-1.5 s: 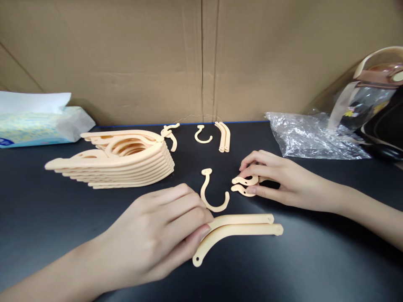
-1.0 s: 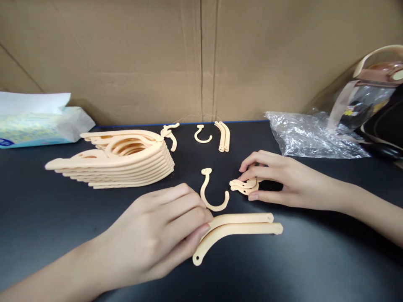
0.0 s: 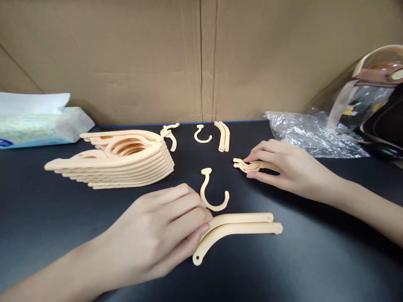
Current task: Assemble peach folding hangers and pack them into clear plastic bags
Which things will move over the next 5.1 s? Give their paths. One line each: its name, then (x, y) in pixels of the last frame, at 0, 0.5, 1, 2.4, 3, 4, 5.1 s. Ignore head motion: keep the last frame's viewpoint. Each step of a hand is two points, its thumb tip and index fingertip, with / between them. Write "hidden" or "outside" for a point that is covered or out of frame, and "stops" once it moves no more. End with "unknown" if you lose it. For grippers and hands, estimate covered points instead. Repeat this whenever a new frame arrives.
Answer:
pair of peach hanger clip pieces: (256, 167) (256, 169) (256, 169) (240, 164) stops
peach hanger hook: (204, 197) (204, 197) (202, 190) (205, 200) (219, 216) (250, 193) (257, 164)
left hand: (205, 221)/(213, 226) (204, 223)/(213, 227) (201, 214)/(213, 216) (194, 215)/(208, 206) (203, 225)/(210, 222) (202, 230)/(226, 212) (221, 273)/(201, 264)
right hand: (247, 171)/(246, 167) (248, 172)/(248, 172) (251, 172)/(247, 172) (255, 288)/(218, 249) (235, 263)/(209, 240) (269, 219)/(239, 185) (246, 174)/(233, 165)

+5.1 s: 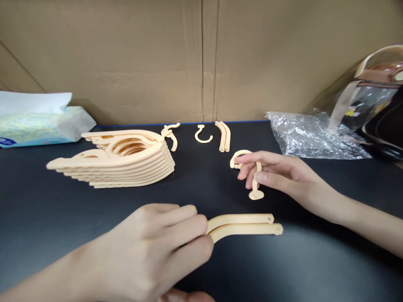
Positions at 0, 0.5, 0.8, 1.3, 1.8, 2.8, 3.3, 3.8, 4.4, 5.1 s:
peach hanger hook: (258, 165) (260, 158) (262, 159) (261, 161) (259, 163) (259, 154) (256, 166) (254, 168) (253, 171) (253, 159)
curved peach hanger arm: (234, 229) (233, 230) (251, 254) (241, 257) (212, 255) (187, 249) (182, 217) (186, 217) (200, 208) (211, 211)
left hand: (221, 274)/(201, 265) (214, 256)/(199, 262) (211, 251)/(198, 260) (201, 215)/(207, 219) (194, 198)/(209, 200) (220, 268)/(218, 218) (194, 208)/(217, 191) (202, 210)/(214, 191) (204, 209)/(222, 193) (206, 217)/(213, 216)
right hand: (246, 175)/(234, 166) (243, 191)/(237, 151) (243, 196)/(239, 154) (242, 196)/(240, 163) (242, 198)/(236, 166) (243, 178)/(237, 185) (242, 186)/(237, 174) (241, 189)/(237, 174) (239, 193)/(238, 177) (244, 196)/(246, 189)

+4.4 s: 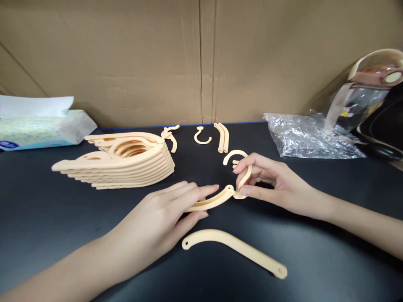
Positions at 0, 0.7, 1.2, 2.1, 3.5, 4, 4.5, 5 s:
peach hanger hook: (249, 170) (248, 159) (249, 161) (245, 172) (242, 169) (245, 163) (248, 164) (248, 167)
curved peach hanger arm: (199, 206) (210, 209) (211, 213) (212, 217) (215, 219) (213, 214) stops
left hand: (202, 208)/(220, 192) (205, 214)/(212, 214) (206, 218)/(213, 218) (208, 220)/(213, 220) (199, 218)/(208, 219) (203, 216)/(206, 219) (200, 213)/(208, 212) (201, 213)/(208, 213)
right hand: (235, 192)/(235, 176) (241, 194)/(243, 188) (243, 197)/(251, 191) (241, 202)/(238, 197) (230, 201)/(239, 200) (235, 197)/(241, 197) (233, 200)/(242, 202) (233, 202)/(242, 206)

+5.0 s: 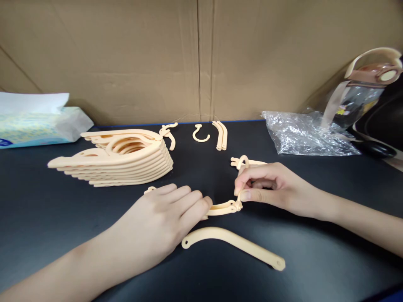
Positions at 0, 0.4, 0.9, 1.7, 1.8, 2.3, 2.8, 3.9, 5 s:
peach hanger hook: (245, 163) (248, 163) (249, 163) (246, 160) (246, 161) (243, 161) (228, 150) (228, 179) (214, 168)
curved peach hanger arm: (212, 211) (211, 210) (212, 210) (213, 207) (212, 208) (213, 208) (191, 203) (185, 224) (172, 232)
curved peach hanger arm: (234, 239) (234, 239) (234, 239) (234, 239) (234, 239) (234, 239) (234, 239) (246, 217) (238, 228)
left hand: (198, 208)/(206, 209) (196, 208)/(204, 208) (194, 209)/(204, 211) (189, 209)/(207, 205) (189, 209)/(207, 204) (195, 212)/(214, 198) (194, 204)/(215, 186) (218, 191)/(225, 211) (212, 196)/(207, 203)
right hand: (230, 197)/(239, 201) (231, 195)/(240, 203) (234, 193)/(240, 200) (233, 188)/(237, 198) (233, 189)/(237, 198) (231, 190)/(234, 200) (231, 217)/(214, 200) (231, 220)/(231, 207) (226, 247)/(226, 221)

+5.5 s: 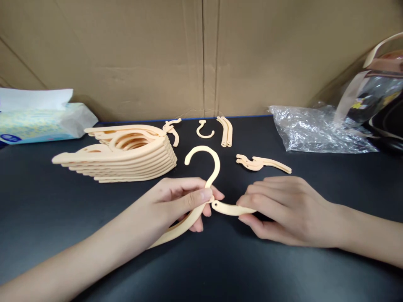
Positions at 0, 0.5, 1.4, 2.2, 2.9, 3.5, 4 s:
peach hanger hook: (217, 164) (220, 172) (223, 175) (225, 176) (229, 178) (230, 177) (226, 176)
curved peach hanger arm: (176, 232) (171, 240) (176, 239) (181, 237) (105, 248) (105, 243) hidden
curved peach hanger arm: (248, 211) (234, 205) (232, 219) (232, 222) (233, 226) (232, 223) (239, 220)
left hand: (222, 189)/(225, 202) (222, 197)/(228, 205) (225, 205)/(226, 217) (221, 199)/(229, 216) (217, 203)/(209, 239) (216, 205)/(200, 245) (223, 207)/(211, 228)
right hand: (243, 210)/(246, 217) (241, 203)/(249, 212) (240, 220)/(237, 216) (238, 221)/(241, 222) (241, 227)/(247, 232) (239, 225)/(241, 227) (243, 223)/(234, 216)

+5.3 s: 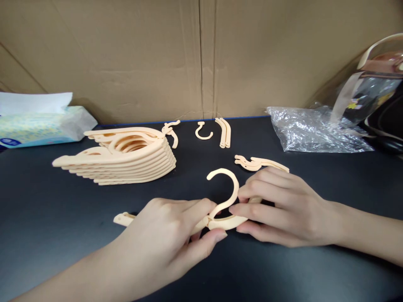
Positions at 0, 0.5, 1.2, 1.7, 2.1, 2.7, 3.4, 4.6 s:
peach hanger hook: (236, 185) (236, 185) (236, 184) (234, 182) (234, 174) (229, 175) (232, 182) (234, 183)
curved peach hanger arm: (195, 228) (197, 227) (199, 228) (200, 228) (203, 230) (222, 233) (242, 213) (244, 207)
curved peach hanger arm: (241, 219) (241, 211) (239, 203) (237, 198) (243, 191) (235, 173) (229, 176) (234, 175)
left hand: (217, 224)/(193, 241) (218, 226)/(198, 236) (228, 231)/(197, 239) (231, 231)/(203, 237) (225, 230)/(203, 240) (224, 230)/(206, 242) (224, 228)/(218, 228) (214, 215)/(216, 216)
right hand: (239, 225)/(238, 215) (239, 213)/(241, 206) (237, 215)/(233, 204) (235, 214)/(228, 201) (248, 223)/(233, 192) (243, 187)/(240, 194) (250, 173)/(247, 188) (250, 165)/(248, 167)

